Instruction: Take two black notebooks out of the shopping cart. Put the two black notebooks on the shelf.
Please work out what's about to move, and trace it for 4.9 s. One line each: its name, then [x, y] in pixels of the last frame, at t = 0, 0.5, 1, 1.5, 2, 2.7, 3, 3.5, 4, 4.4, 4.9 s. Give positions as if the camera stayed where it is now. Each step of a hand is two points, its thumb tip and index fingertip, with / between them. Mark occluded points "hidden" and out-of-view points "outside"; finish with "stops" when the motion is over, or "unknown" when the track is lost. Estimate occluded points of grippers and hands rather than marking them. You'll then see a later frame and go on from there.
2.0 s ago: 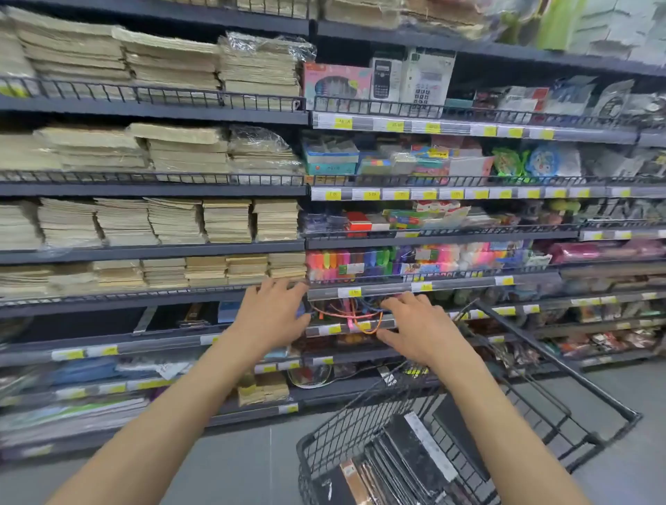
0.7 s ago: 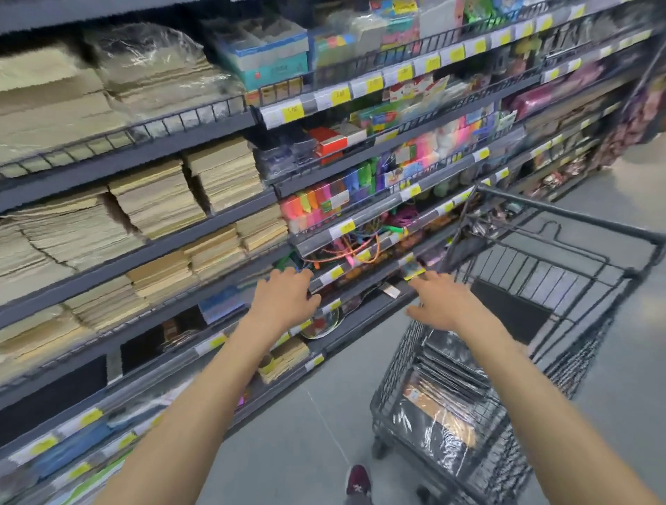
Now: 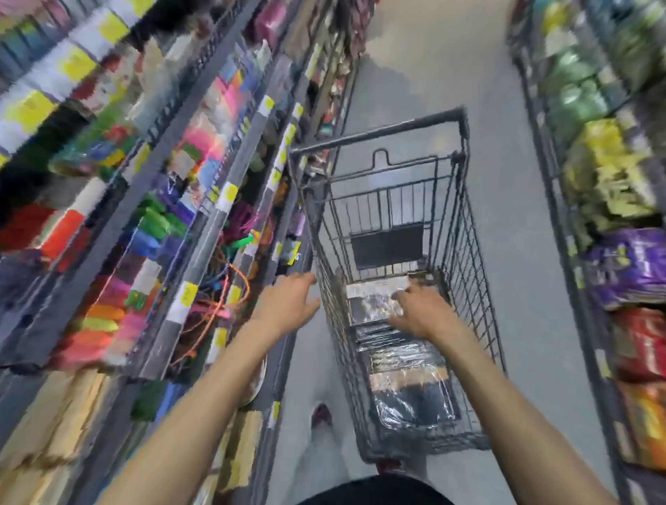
black notebook with white band: [375, 301] [375, 301] [375, 301] [375, 301] [383, 300] [394, 296] [393, 293] [478, 351] outside outside hidden
black notebook with orange band: [413, 396] [413, 396] [413, 396] [413, 396] [416, 389] [421, 370] [432, 379] outside outside hidden hidden
left hand: [318, 297]/[311, 281] [366, 281]/[370, 273] [370, 291]/[379, 282] [359, 298]/[367, 286] [361, 301]/[357, 288] [376, 290]/[385, 279] [367, 280]/[384, 268] [419, 322]/[461, 307] outside outside unknown
right hand: [385, 319]/[393, 299] [411, 349]/[426, 344] [406, 393]/[423, 407] [390, 402]/[405, 428] [387, 400]/[398, 425] [403, 387]/[423, 393] [407, 402]/[437, 415] outside outside unknown

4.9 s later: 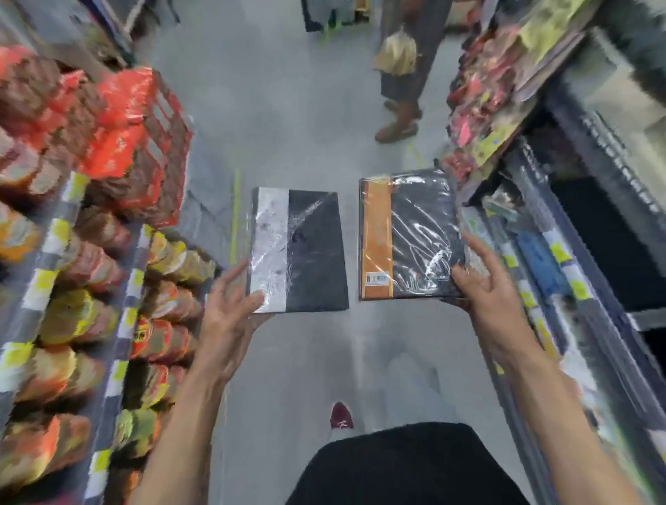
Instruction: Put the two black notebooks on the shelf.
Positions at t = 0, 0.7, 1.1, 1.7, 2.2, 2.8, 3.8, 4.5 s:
black notebook with white band: [299, 250] [460, 170] [511, 167] [545, 189] [553, 195] [544, 194] [563, 195] [566, 195]
black notebook with orange band: [409, 236] [531, 224] [557, 232] [581, 253] [589, 255] [572, 246] [598, 245] [598, 243]
left hand: [262, 295]/[253, 264] [414, 175]/[425, 163] [466, 167]/[482, 160] [511, 183]/[527, 176] [536, 177]/[546, 178] [530, 188]/[540, 175] [552, 186]/[556, 171] [556, 184]/[555, 171]
right hand: [450, 269]/[459, 234] [537, 271]/[562, 261] [548, 268]/[574, 275] [569, 288]/[596, 287] [594, 286]/[610, 290] [573, 271]/[598, 284] [600, 268]/[621, 283] [602, 266]/[617, 282]

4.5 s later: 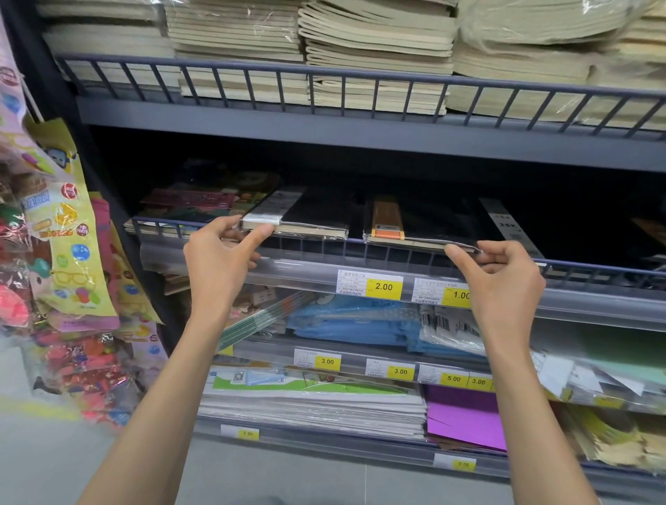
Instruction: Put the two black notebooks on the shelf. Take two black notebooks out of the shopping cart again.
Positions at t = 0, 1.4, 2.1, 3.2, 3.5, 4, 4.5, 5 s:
black notebook with white band: [304, 210] [301, 165] [301, 165] hidden hidden hidden hidden hidden
black notebook with orange band: [421, 222] [428, 203] [428, 203] hidden hidden hidden hidden hidden
left hand: [267, 217]/[238, 210] [225, 262]/[215, 253] outside/[497, 23] unknown
right hand: [454, 242]/[479, 243] [496, 286]/[516, 254] unknown

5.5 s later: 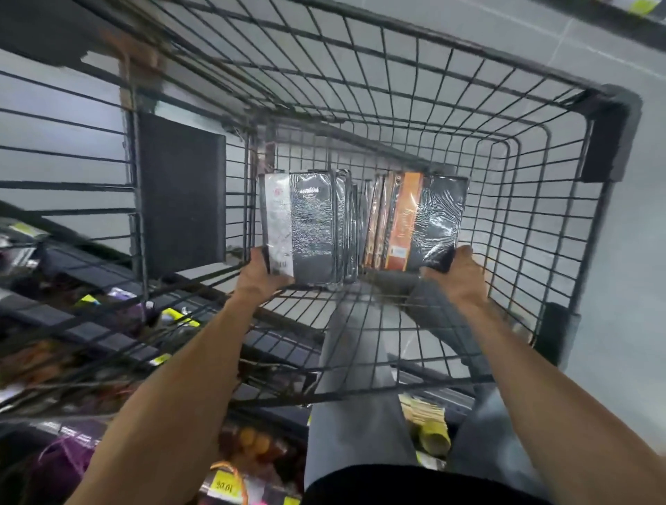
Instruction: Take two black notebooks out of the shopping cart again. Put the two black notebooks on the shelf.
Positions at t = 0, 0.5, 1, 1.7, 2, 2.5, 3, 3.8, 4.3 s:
black notebook with white band: [298, 227] [299, 228] [296, 225] [362, 229] outside hidden hidden outside outside
black notebook with orange band: [426, 223] [422, 222] [448, 244] outside hidden hidden hidden hidden outside
left hand: [291, 283]/[265, 257] [276, 290]/[260, 265] [265, 256]/[247, 226] [230, 345]/[224, 238] [654, 344]/outside unknown
right hand: [421, 270]/[450, 260] [431, 268]/[458, 255] [475, 259]/[482, 234] outside unknown

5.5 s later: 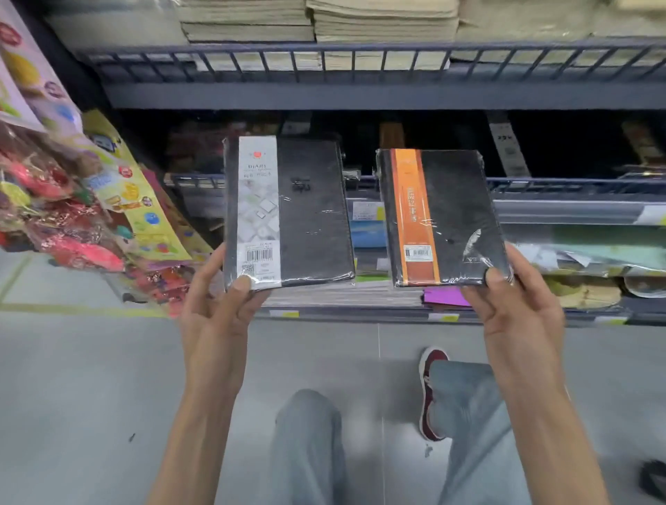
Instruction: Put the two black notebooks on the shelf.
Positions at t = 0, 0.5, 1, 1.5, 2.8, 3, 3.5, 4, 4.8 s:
black notebook with white band: [288, 210] [311, 176] [319, 166] [319, 166] [319, 150] stops
black notebook with orange band: [442, 217] [435, 189] [423, 174] [426, 177] [418, 153] [418, 153] [416, 152] [422, 155] [422, 155]
left hand: [245, 282]/[229, 248] [273, 219]/[259, 195] [274, 189]/[266, 178] [283, 193]/[263, 180] [284, 168]/[266, 167] [284, 167]/[264, 167] [285, 168]/[267, 168] [287, 200]/[276, 197] [302, 193]/[277, 165]
right hand: [486, 276]/[500, 246] [468, 227]/[481, 206] [456, 198]/[469, 183] [455, 202]/[475, 187] [447, 170]/[464, 167] [446, 170]/[464, 167] [444, 170]/[463, 169] [434, 211]/[459, 186] [477, 206]/[506, 163]

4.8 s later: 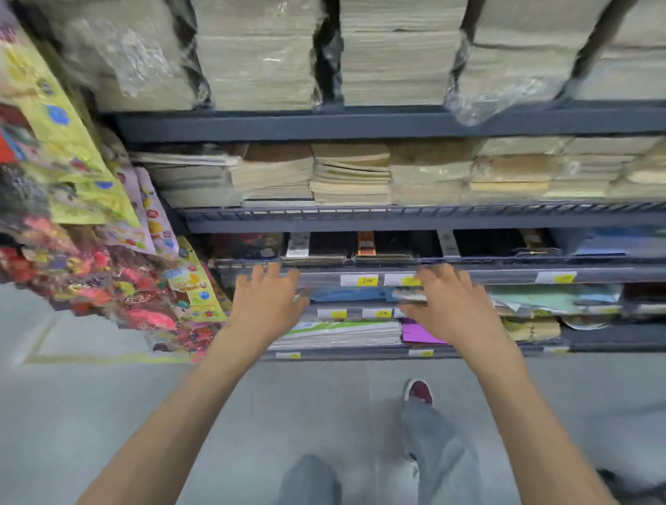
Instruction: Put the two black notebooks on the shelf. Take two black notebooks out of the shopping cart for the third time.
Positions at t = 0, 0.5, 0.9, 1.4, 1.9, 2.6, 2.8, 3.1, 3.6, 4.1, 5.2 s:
left hand: [310, 293]/[294, 273] [431, 264]/[407, 228] outside/[656, 254] outside outside outside outside outside outside outside outside
right hand: [399, 302]/[418, 275] [575, 331]/[581, 287] outside outside outside outside outside outside outside outside outside

